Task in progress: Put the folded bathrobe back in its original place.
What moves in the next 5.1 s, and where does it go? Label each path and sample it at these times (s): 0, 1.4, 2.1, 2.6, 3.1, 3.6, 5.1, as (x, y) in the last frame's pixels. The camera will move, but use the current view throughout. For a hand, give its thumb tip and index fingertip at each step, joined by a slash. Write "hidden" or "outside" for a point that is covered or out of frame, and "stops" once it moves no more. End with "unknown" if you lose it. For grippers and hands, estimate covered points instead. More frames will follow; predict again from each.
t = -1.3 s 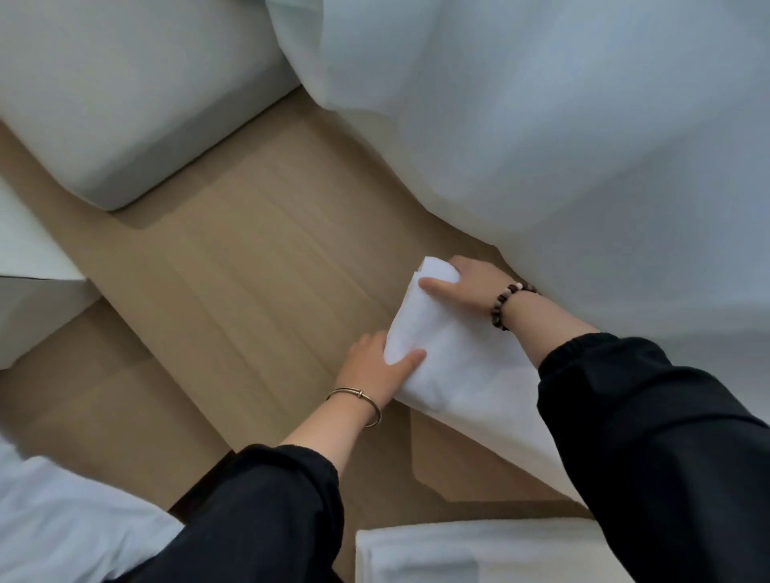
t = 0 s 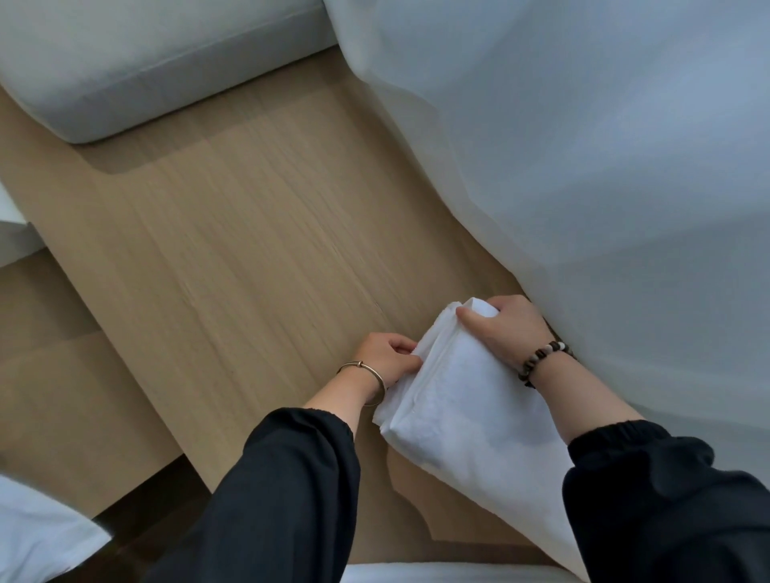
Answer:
thick folded white bathrobe: (517, 439) (508, 433) (585, 465) (595, 475) (573, 473) (578, 476) (564, 461)
left hand: (423, 365)/(426, 352) (418, 365)/(425, 358) (387, 423)/(381, 420) (439, 437)/(433, 449) (429, 452)/(433, 442) (461, 450)/(456, 470) (565, 443)/(569, 388)
right hand: (457, 306)/(487, 327) (470, 299)/(496, 322) (489, 525)/(515, 479) (570, 501)/(568, 467) (537, 522)/(535, 463) (560, 556)/(556, 481) (608, 487)/(640, 452)

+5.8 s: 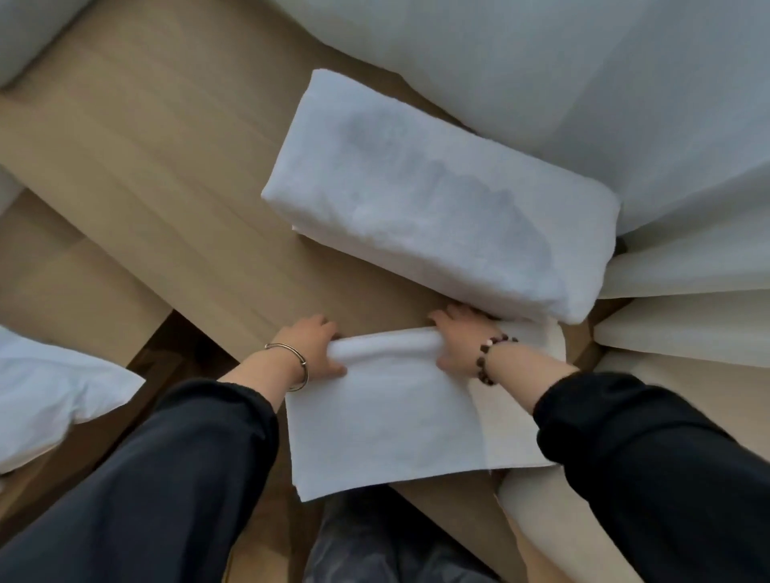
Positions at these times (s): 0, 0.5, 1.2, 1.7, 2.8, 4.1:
thin folded white towel: (421, 409) (427, 413) (424, 414) (442, 377) (439, 212) (443, 177)
left hand: (348, 366)/(339, 333) (333, 372)/(325, 355) (325, 383)/(318, 370) (327, 327)/(320, 307) (365, 96)/(355, 60) (342, 91)/(322, 86)
right hand: (438, 356)/(428, 312) (456, 367)/(465, 348) (460, 380)/(469, 364) (508, 353)/(516, 328) (517, 162)/(525, 159) (433, 109)/(424, 103)

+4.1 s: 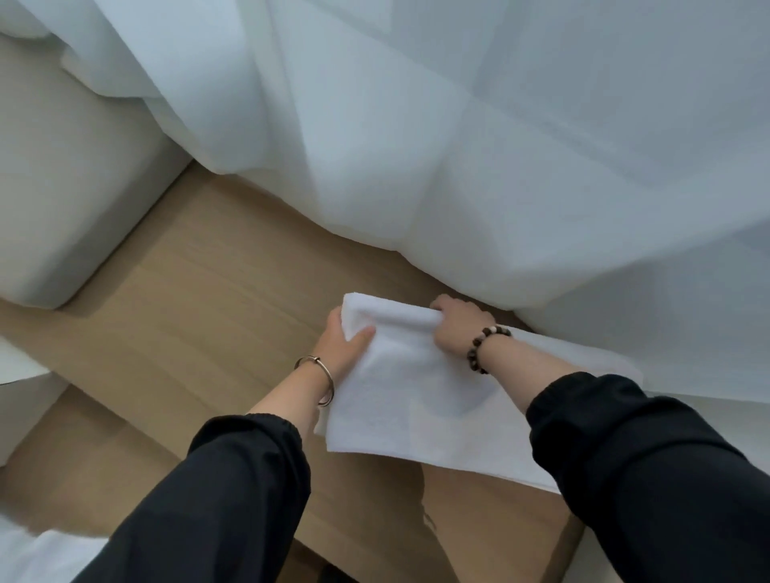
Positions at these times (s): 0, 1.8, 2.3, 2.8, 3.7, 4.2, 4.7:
thick folded white bathrobe: (455, 377) (455, 377) (343, 384) (342, 394) (300, 399) (292, 416) (262, 419)
thin folded white towel: (463, 397) (411, 401) (409, 408) stops
left hand: (372, 324)/(351, 308) (300, 367)/(315, 355) (332, 403)/(331, 384) (330, 396)/(338, 394) (317, 393)/(324, 388) (330, 402)/(335, 398) (324, 402)/(329, 401)
right hand: (442, 327)/(432, 313) (332, 290)/(327, 282) (332, 356)/(331, 351) (337, 369)/(333, 363) (315, 337)/(334, 342) (334, 370)/(343, 368) (341, 356)/(344, 357)

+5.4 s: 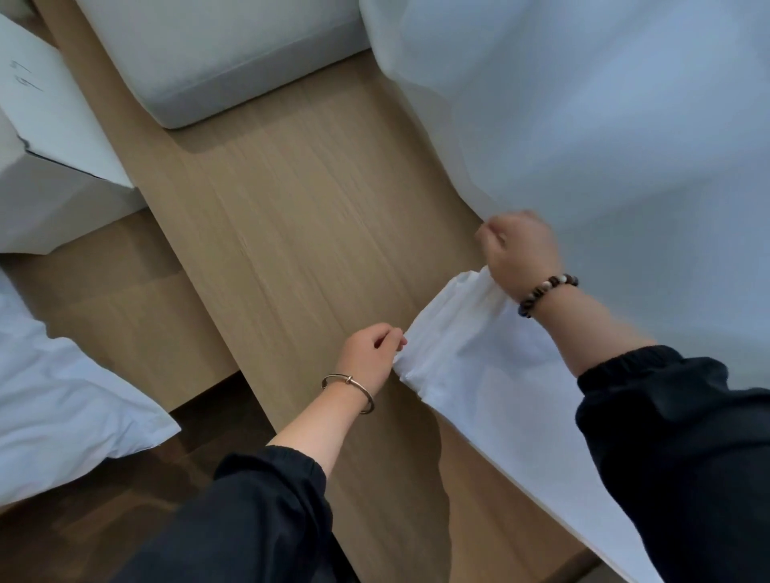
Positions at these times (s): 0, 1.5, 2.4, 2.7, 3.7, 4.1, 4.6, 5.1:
thin folded white towel: (547, 409) (531, 403) (529, 397) (548, 404) (590, 429) (591, 419) (591, 419) (529, 409)
left hand: (395, 332)/(406, 347) (470, 334)/(466, 307) (466, 340)/(454, 318) (473, 321)/(459, 332) (557, 370)/(574, 319) (538, 358)/(562, 315) (452, 323)/(445, 301) (430, 385)/(421, 383)
right hand: (488, 227)/(485, 243) (494, 269)/(514, 283) (509, 246)/(521, 282) (546, 270)/(545, 310) (669, 368)/(658, 405) (578, 382)/(596, 346) (510, 319)/(532, 280) (510, 274)/(516, 292)

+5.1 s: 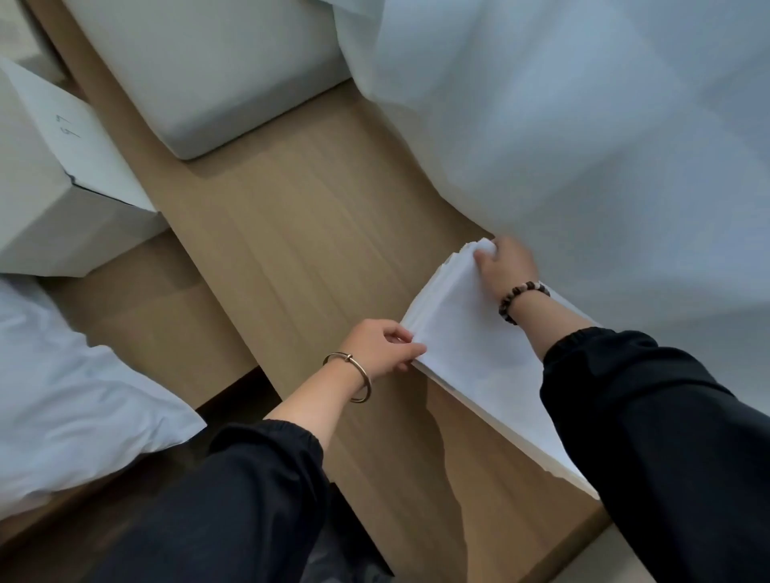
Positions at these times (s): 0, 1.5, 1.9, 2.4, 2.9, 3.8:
thin folded white towel: (511, 361) (547, 366) stops
left hand: (422, 348)/(414, 346) (456, 326)/(453, 282) (451, 329)/(446, 284) (521, 340)/(535, 301) (518, 329)/(523, 286) (482, 342)/(495, 301)
right hand: (484, 248)/(491, 263) (502, 284)/(514, 253) (506, 309)/(513, 273) (553, 373)/(565, 335) (611, 364)/(645, 338) (589, 408)/(615, 379)

